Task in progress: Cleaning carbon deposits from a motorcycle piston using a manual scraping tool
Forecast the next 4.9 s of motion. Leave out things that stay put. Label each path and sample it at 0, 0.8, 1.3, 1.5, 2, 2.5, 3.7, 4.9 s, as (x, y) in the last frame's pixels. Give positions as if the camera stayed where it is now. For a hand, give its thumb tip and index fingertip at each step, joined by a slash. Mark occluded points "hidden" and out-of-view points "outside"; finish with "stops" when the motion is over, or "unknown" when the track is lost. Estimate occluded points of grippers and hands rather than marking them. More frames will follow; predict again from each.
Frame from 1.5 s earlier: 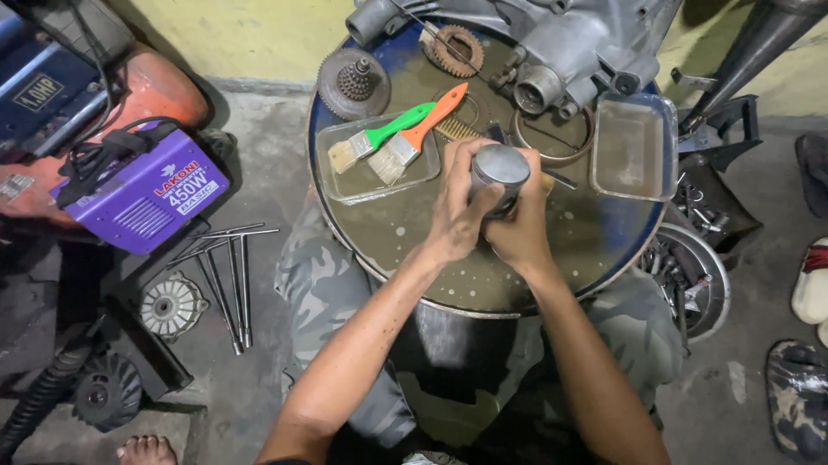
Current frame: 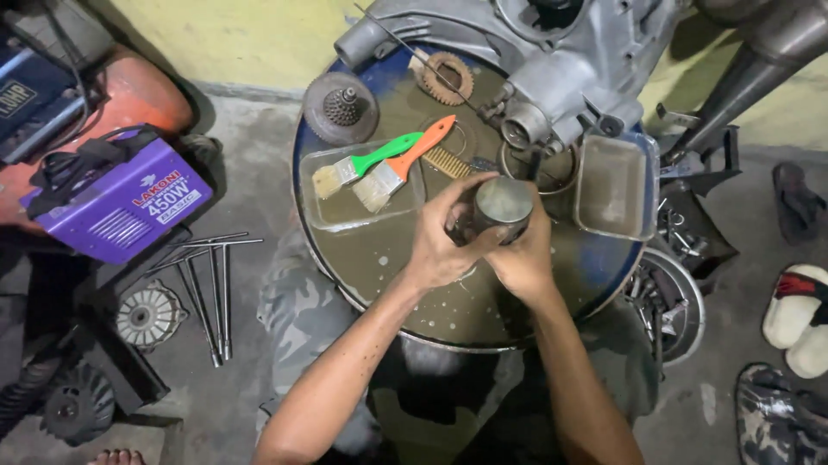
grey metal piston: (502, 209) (489, 225) (496, 216) (497, 217) (502, 216) (502, 215) (499, 217) (505, 223)
small black-handled wire brush: (533, 165) (540, 181) (561, 169) (560, 167) (558, 168) (557, 167) (543, 167) (540, 165)
left hand: (510, 236)/(500, 177) (499, 231)/(488, 201) (499, 245)/(492, 189) (500, 246)/(492, 191) (502, 251)/(496, 190) (500, 245)/(488, 190) (501, 248)/(490, 192) (488, 241)/(485, 191)
right hand: (477, 221)/(490, 196) (490, 226)/(494, 203) (478, 217)/(506, 191) (479, 221)/(506, 192) (498, 212)/(509, 192) (510, 220)/(507, 191) (482, 219)/(503, 193) (520, 238)/(503, 206)

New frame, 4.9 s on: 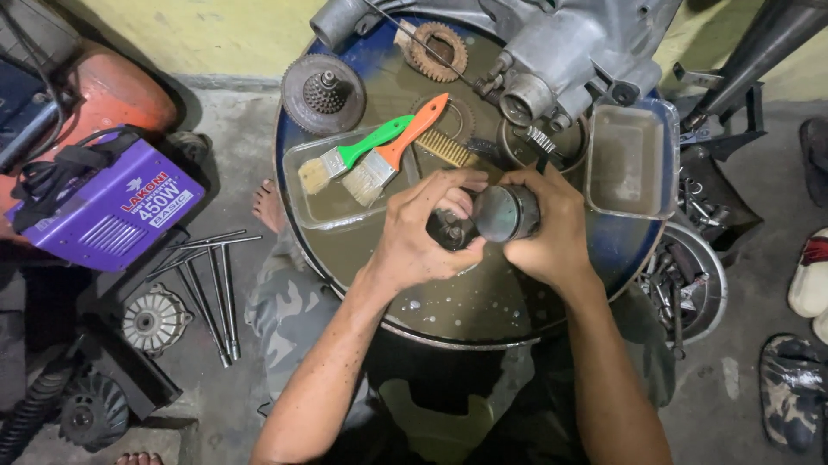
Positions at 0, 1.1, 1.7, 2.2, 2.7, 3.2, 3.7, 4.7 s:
grey metal piston: (506, 213) (497, 213) (497, 211) (492, 215) (494, 217) (489, 218) (495, 219) (500, 211)
small black-handled wire brush: (542, 145) (536, 148) (535, 148) (536, 152) (532, 156) (522, 161) (528, 158) (544, 149)
left hand: (487, 235)/(481, 181) (500, 240)/(482, 184) (499, 238)/(483, 185) (500, 243)/(488, 184) (490, 229)/(491, 187) (482, 221)/(486, 187) (488, 208)/(476, 194) (502, 241)/(482, 185)
right hand: (524, 227)/(503, 194) (506, 227)/(491, 192) (485, 225)/(496, 188) (478, 228)/(494, 187) (486, 219)/(491, 189) (486, 212)/(483, 191) (493, 208)/(487, 192) (473, 225)/(501, 186)

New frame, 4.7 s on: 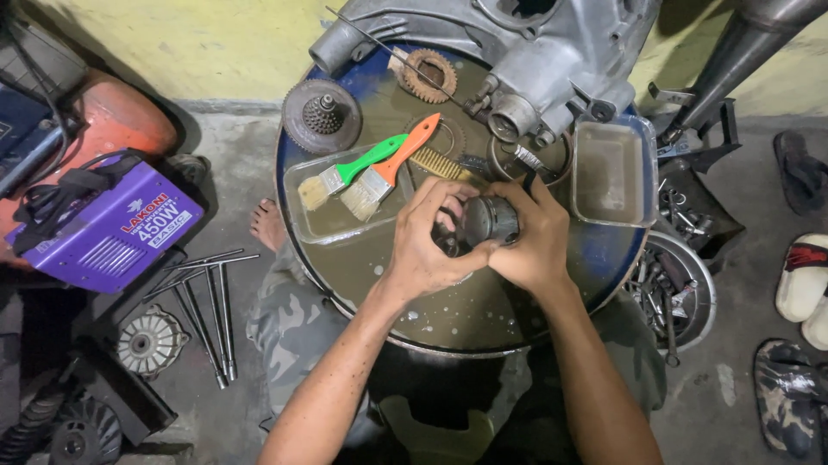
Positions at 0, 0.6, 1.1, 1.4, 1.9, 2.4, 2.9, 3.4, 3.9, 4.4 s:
right hand: (467, 236)/(492, 198) (461, 255)/(495, 197) (478, 232)/(491, 197) (502, 232)/(488, 197) (502, 234)/(481, 195) (476, 230)/(489, 193) (495, 229)/(489, 197) (474, 228)/(484, 197) (482, 226)/(492, 194) (490, 222)/(489, 195)

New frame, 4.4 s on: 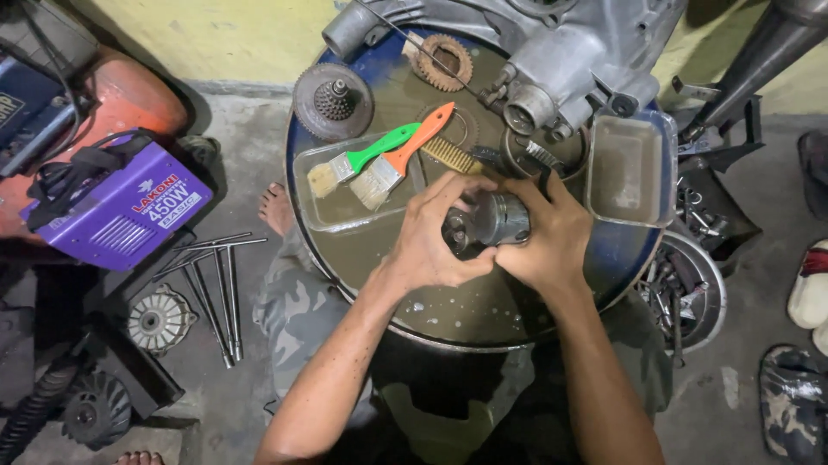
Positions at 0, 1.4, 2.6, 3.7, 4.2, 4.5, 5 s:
left hand: (500, 254)/(495, 188) (496, 252)/(484, 190) (493, 227)/(476, 190) (502, 246)/(487, 184) (488, 248)/(495, 185) (484, 249)/(493, 185) (491, 246)/(485, 191)
right hand: (501, 216)/(501, 189) (514, 225)/(508, 194) (486, 207)/(504, 187) (482, 221)/(508, 188) (516, 214)/(504, 185) (516, 216)/(503, 185) (486, 217)/(504, 193)

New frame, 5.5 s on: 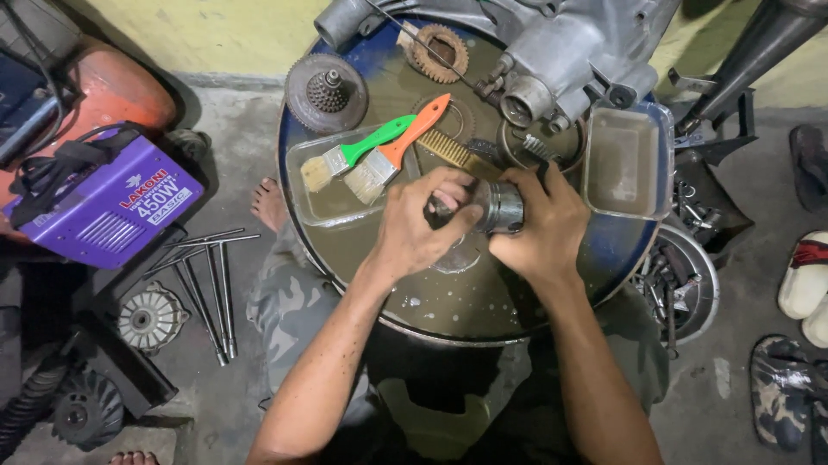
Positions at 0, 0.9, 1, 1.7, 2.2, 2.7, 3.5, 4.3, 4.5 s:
grey metal piston: (498, 207) (493, 209) (491, 207) (492, 201) (494, 203) (494, 205) (493, 216) (489, 218) (483, 224)
small black-handled wire brush: (540, 152) (536, 155) (535, 153) (538, 146) (545, 148) (548, 152) (564, 171) (565, 185) (559, 189)
dark crumpled piece of sandpaper: (439, 213) (447, 223) (445, 222) (449, 214) (452, 220) (450, 220) (449, 229) (444, 229) (440, 231)
left hand: (481, 215)/(472, 191) (486, 236)/(478, 177) (485, 235)/(479, 178) (490, 224)/(480, 175) (494, 230)/(484, 173) (494, 227)/(480, 177) (505, 250)/(479, 188) (489, 251)/(468, 193) (486, 262)/(462, 200)
right hand: (510, 204)/(503, 183) (466, 220)/(500, 187) (475, 212)/(498, 185) (502, 219)/(497, 175) (485, 217)/(499, 178) (487, 213)/(496, 181) (479, 210)/(500, 180) (468, 253)/(499, 193) (462, 253)/(488, 197)

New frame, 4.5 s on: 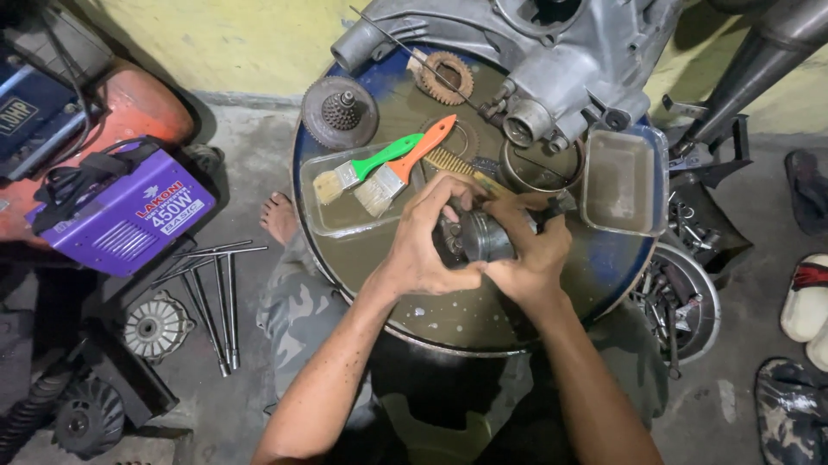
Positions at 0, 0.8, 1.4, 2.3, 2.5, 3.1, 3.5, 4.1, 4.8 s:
grey metal piston: (488, 236) (492, 243) (492, 245) (499, 228) (499, 227) (497, 220) (499, 215) (492, 213) (498, 219)
small black-handled wire brush: (560, 205) (546, 202) (552, 206) (556, 189) (558, 186) (555, 180) (556, 175) (546, 175) (561, 181)
left hand: (491, 272)/(468, 213) (492, 280)/(469, 231) (504, 280)/(479, 233) (504, 263)/(479, 210) (501, 262)/(480, 207) (497, 244)/(483, 197) (500, 247)/(482, 195) (481, 198)/(472, 172) (493, 210)/(508, 169)
right hand: (467, 264)/(493, 212) (466, 275)/(487, 214) (472, 258)/(496, 212) (481, 260)/(509, 200) (484, 258)/(506, 201) (490, 225)/(505, 195) (493, 234)/(509, 193) (466, 230)/(497, 177) (485, 223)/(489, 192)

